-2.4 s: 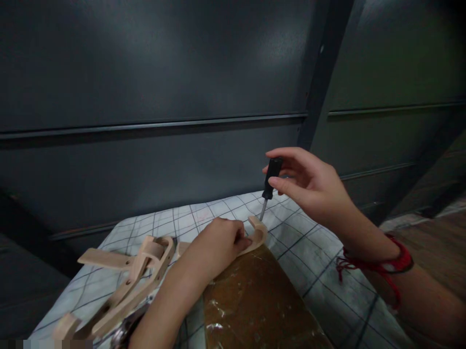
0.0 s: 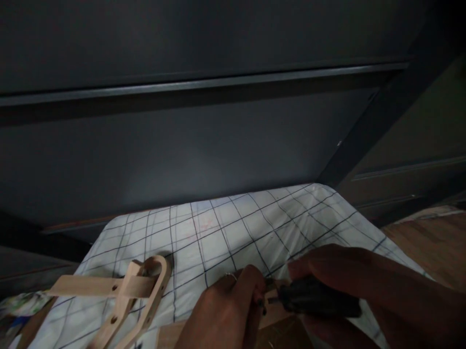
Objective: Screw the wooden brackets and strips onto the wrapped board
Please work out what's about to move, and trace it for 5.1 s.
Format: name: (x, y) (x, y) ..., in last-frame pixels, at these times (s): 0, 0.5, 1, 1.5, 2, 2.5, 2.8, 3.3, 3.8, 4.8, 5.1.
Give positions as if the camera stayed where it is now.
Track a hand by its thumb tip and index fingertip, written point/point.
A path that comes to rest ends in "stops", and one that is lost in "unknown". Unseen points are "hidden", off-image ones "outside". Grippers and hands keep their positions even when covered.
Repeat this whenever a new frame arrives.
black-handled screwdriver: hidden (324, 345) hidden outside (303, 343) outside hidden outside hidden hidden hidden
wooden hook bracket: (271, 313) (274, 318) (279, 322) (280, 316) (278, 312) (273, 315) (272, 330) (269, 321) (268, 322) stops
left hand: (251, 307)/(266, 298) (256, 310)/(266, 303) (259, 311)/(265, 301) (263, 310)/(266, 295) (259, 310)/(265, 290) (259, 299)/(263, 288) (268, 311)/(278, 301) (262, 303)/(270, 297) (259, 309)/(275, 299) (270, 307)/(281, 278) unknown

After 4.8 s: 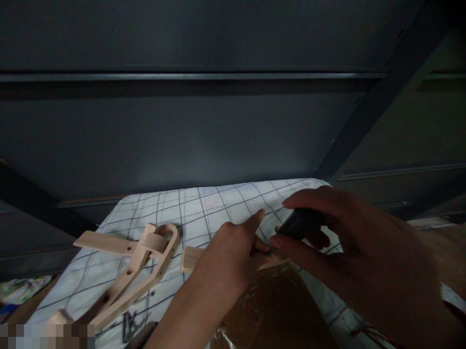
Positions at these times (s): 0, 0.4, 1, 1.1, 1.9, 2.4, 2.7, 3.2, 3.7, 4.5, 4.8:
black-handled screwdriver: (294, 227) (245, 318) (279, 291) (285, 286) (341, 242) (314, 250) (312, 259) (300, 253) (288, 246) (289, 244) (294, 239)
right hand: (279, 229)/(278, 216) (280, 260)/(235, 236) outside outside (315, 253)/(313, 208) (295, 254)/(307, 208) (297, 263)/(307, 222) (283, 258)/(288, 219) (275, 251)/(263, 212) (278, 254)/(273, 212) (271, 243)/(284, 204)

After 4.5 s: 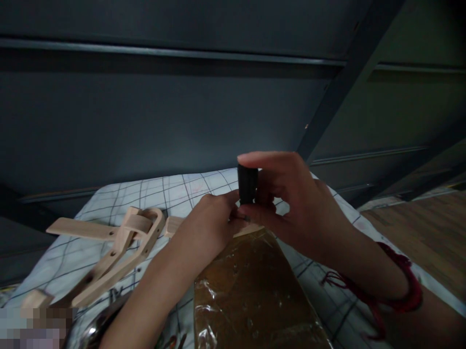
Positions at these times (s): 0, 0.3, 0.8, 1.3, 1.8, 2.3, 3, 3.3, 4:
black-handled screwdriver: (247, 190) (252, 186) (247, 192) (242, 199) (375, 113) hidden outside hidden hidden
wooden hook bracket: (243, 230) (243, 231) (245, 230) (243, 232) (251, 228) (234, 254) (282, 258) hidden hidden
plastic-wrapped brown board: (249, 294) (249, 294) (249, 294) (249, 294) (249, 294) outside (229, 296) (241, 298) (227, 288)
left hand: (241, 218)/(250, 211) (248, 222)/(253, 217) (245, 217)/(247, 212) (252, 217)/(263, 208) (244, 233)/(254, 187) (257, 315)/(219, 276) (218, 237)/(229, 203) (240, 266)/(235, 223) outside/(162, 290)
right hand: (245, 209)/(234, 166) (240, 202)/(243, 159) (243, 210)/(234, 174) (235, 218)/(231, 181) (347, 124)/(368, 87) unknown

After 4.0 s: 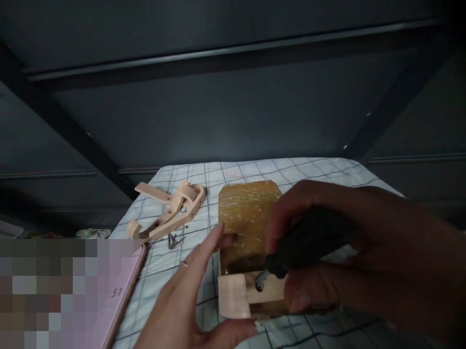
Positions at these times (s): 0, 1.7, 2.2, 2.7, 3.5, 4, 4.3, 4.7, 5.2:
black-handled screwdriver: (299, 246) hidden hidden (292, 294) (310, 333) (338, 322) (320, 299) (318, 291) (336, 307)
wooden hook bracket: (269, 289) (251, 276) (243, 304) (246, 341) (244, 335) (257, 322) (265, 343) outside (261, 345)
left hand: (236, 319)/(209, 226) (257, 304)/(249, 247) (259, 305)/(249, 253) (266, 308)/(249, 254) (261, 298)/(250, 252) (267, 298)/(250, 247) (266, 296)/(252, 250) (260, 291)/(251, 251) (260, 296)/(254, 258)

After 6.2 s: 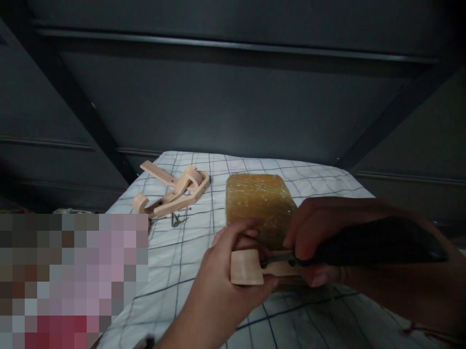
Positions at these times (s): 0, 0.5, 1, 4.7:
black-handled screwdriver: (346, 248) (345, 257) (328, 256) (353, 262)
wooden hook bracket: (282, 265) (278, 263) (273, 261) (285, 264)
left hand: (273, 277)/(257, 228) (272, 277)/(260, 243) (269, 272)/(257, 247) (270, 271)/(261, 245)
right hand: (294, 278)/(305, 267) (289, 271)/(297, 282) (266, 271)/(290, 273) (317, 284)/(339, 253)

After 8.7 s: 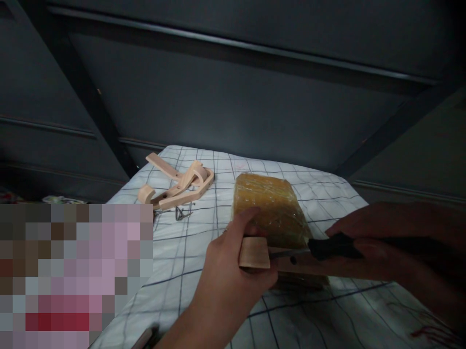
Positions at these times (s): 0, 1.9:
left hand: (270, 262)/(261, 213) (274, 272)/(256, 203)

